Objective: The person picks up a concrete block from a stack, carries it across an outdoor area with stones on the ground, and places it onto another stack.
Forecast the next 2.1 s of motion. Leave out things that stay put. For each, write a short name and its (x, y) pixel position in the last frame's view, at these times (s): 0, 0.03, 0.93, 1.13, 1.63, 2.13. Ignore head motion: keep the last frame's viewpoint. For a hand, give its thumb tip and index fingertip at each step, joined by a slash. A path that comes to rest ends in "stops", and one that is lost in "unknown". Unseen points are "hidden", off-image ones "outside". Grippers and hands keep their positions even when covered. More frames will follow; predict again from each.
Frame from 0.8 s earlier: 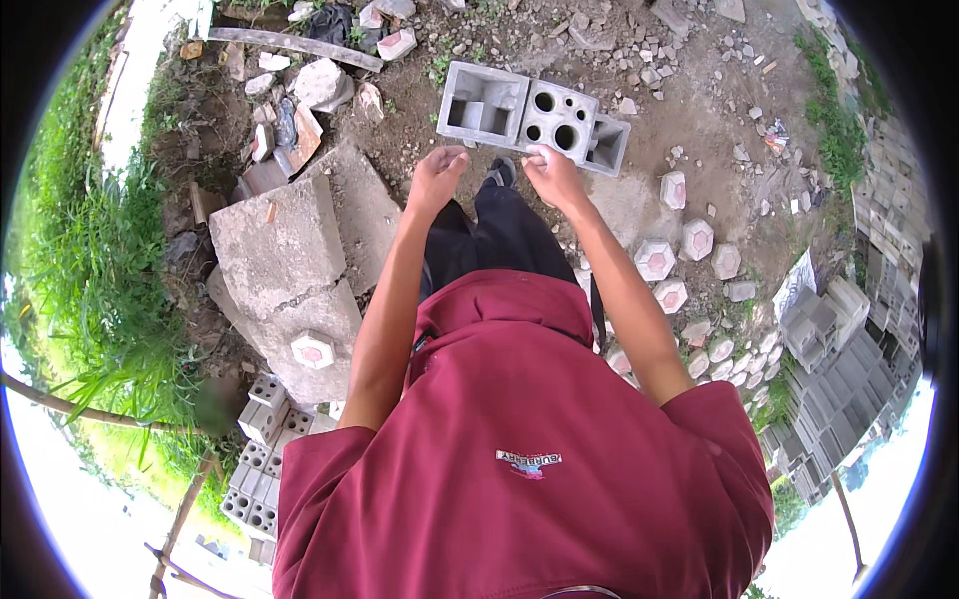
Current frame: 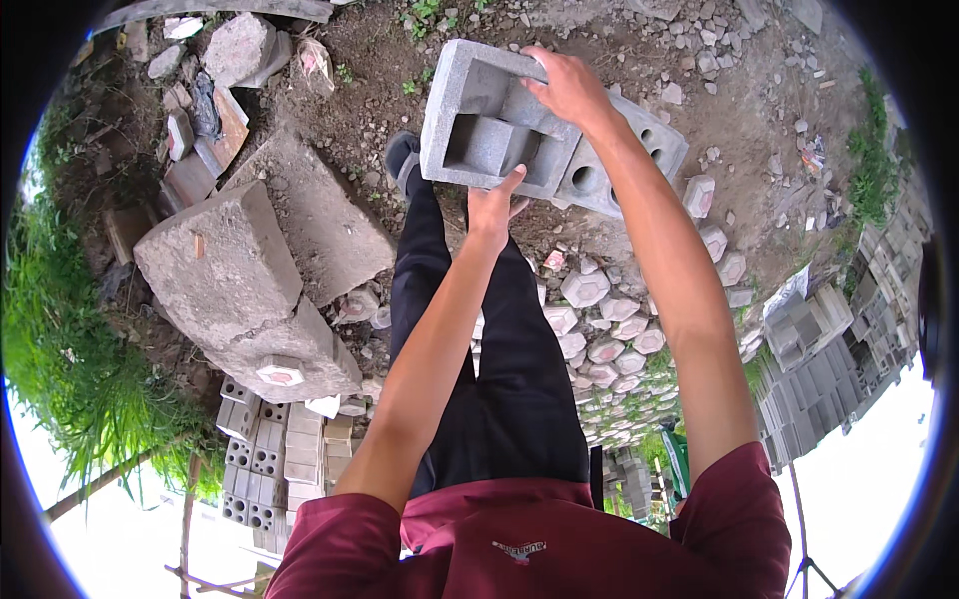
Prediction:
square gray concrete ventilation block: (499, 120) (499, 120) (560, 523) outside (583, 567) (582, 576)
left hand: (524, 174)/(501, 163) (525, 174)/(504, 162) (435, 482)/(406, 374) outside/(544, 550) (571, 571)/(611, 526) (635, 568)/(618, 542)
right hand: (525, 84)/(526, 50) (526, 83)/(525, 51) (616, 464)/(641, 438) (603, 585)/(627, 550) (575, 568)/(581, 520) (555, 581)/(556, 548)

